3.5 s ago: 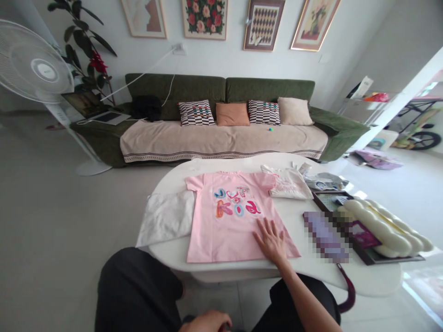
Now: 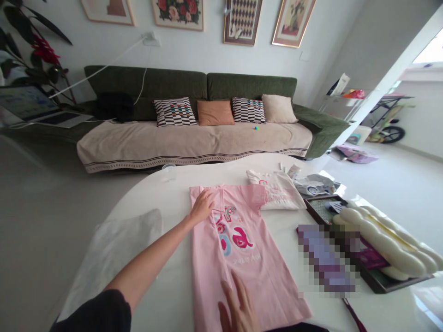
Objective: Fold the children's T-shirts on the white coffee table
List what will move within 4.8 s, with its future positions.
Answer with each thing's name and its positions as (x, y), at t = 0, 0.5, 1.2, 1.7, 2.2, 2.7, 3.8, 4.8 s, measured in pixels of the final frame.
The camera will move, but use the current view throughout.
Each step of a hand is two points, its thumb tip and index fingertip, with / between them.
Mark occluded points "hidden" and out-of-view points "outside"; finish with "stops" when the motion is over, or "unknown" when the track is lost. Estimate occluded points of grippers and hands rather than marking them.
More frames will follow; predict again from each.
pink printed children's T-shirt: (235, 249) (228, 249) (212, 257) (215, 260) (215, 261) (212, 251) stops
left hand: (215, 202)/(216, 195) (213, 228)/(214, 212) (207, 228)/(210, 217) (206, 210)/(207, 214) (200, 203)/(200, 194) (233, 217)/(230, 202) outside/(211, 311) outside/(202, 328)
right hand: (225, 302)/(222, 283) (231, 268)/(232, 248) (213, 211)/(210, 206) (248, 325)/(251, 310) outside/(226, 321) (231, 302)/(228, 276) (230, 287)/(230, 260) outside/(221, 316)

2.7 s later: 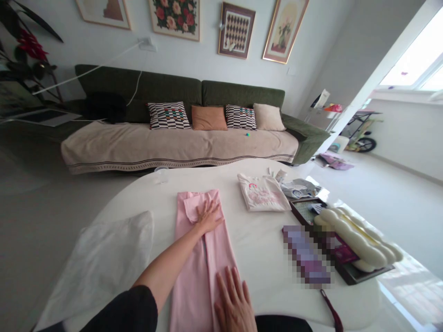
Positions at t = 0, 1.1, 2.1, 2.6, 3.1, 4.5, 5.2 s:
pink printed children's T-shirt: (204, 254) (204, 254) (204, 254) (204, 254) (202, 281) (203, 256) (197, 257)
left hand: (224, 219)/(221, 205) outside/(200, 310) outside/(191, 327) outside/(189, 323) (168, 328)/(183, 321) (213, 236)/(217, 223) (196, 238)/(193, 221)
right hand: (221, 301)/(218, 276) (219, 286)/(221, 260) outside/(211, 314) (245, 330)/(219, 306) (248, 308)/(230, 303) (227, 268)/(231, 274) (206, 235)/(211, 219)

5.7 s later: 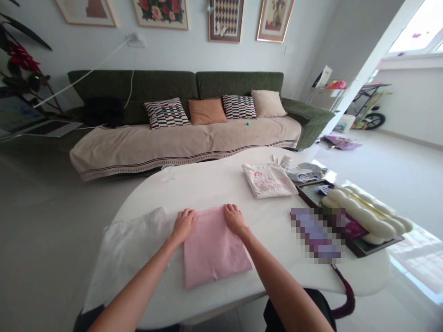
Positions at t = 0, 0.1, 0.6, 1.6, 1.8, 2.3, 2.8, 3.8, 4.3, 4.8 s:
pink printed children's T-shirt: (214, 245) (215, 251) (218, 208) (221, 251) (226, 266) (228, 261) (225, 258) (267, 193) (271, 176) (268, 181)
left hand: (193, 219)/(196, 213) (194, 224)/(195, 219) (192, 217)/(193, 211) (227, 287)/(222, 263) (240, 283)/(247, 272) (213, 284)/(211, 261) (201, 292)/(199, 272) (239, 193)/(237, 193) (260, 194)/(258, 192) (187, 237)/(186, 228)
right hand: (230, 215)/(224, 207) (231, 219)/(226, 213) (255, 211)/(247, 206) (243, 249)/(234, 233) (234, 227)/(225, 218) (233, 273)/(228, 253) (258, 273)/(259, 266) (288, 186)/(287, 187) (287, 187)/(289, 179) (261, 212)/(259, 201)

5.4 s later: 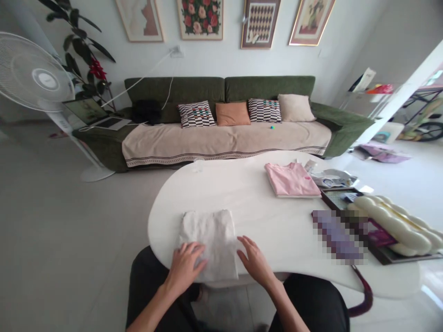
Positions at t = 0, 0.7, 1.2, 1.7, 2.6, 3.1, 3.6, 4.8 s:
plain light grey children's T-shirt: (208, 243) (207, 251) (211, 271) (243, 169) (235, 226) stops
left hand: (203, 254)/(205, 241) (193, 235)/(200, 237) unknown
right hand: (243, 250)/(239, 237) (240, 234)/(230, 230) (256, 293)/(253, 289) (306, 183)/(300, 183) (257, 220)/(258, 209) (251, 192)/(251, 186) (251, 192)/(253, 184) (263, 232)/(262, 226)

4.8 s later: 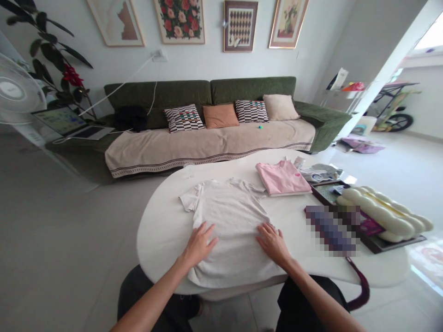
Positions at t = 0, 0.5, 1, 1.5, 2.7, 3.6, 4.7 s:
left hand: (216, 245)/(215, 228) (218, 234)/(217, 218) (216, 234)/(215, 216) (217, 234)/(215, 216) (219, 235)/(215, 216) (213, 253)/(214, 233) (187, 197)/(186, 197)
right hand: (257, 236)/(256, 229) (259, 185)/(257, 187) (248, 182)/(249, 183) (247, 182)/(246, 176) (200, 187)/(198, 181) (211, 280)/(213, 248) (195, 279)/(189, 277)

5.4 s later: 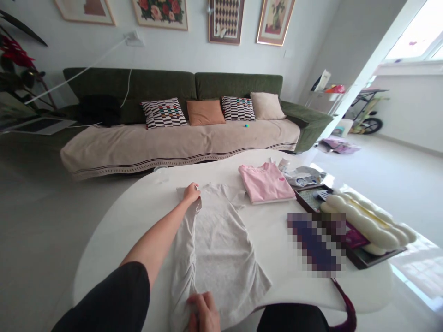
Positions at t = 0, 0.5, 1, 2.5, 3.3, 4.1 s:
plain light grey children's T-shirt: (218, 251) (215, 252) (215, 252) (200, 249) stops
left hand: (199, 192)/(200, 187) (200, 210)/(199, 199) (206, 206)/(207, 197) (192, 203)/(196, 198) (224, 198)/(219, 188) outside/(192, 302)
right hand: (195, 315)/(187, 305) (172, 307)/(172, 279) (222, 312)/(220, 291) (222, 308)/(207, 285) (217, 317)/(211, 289) (239, 325)/(213, 280)

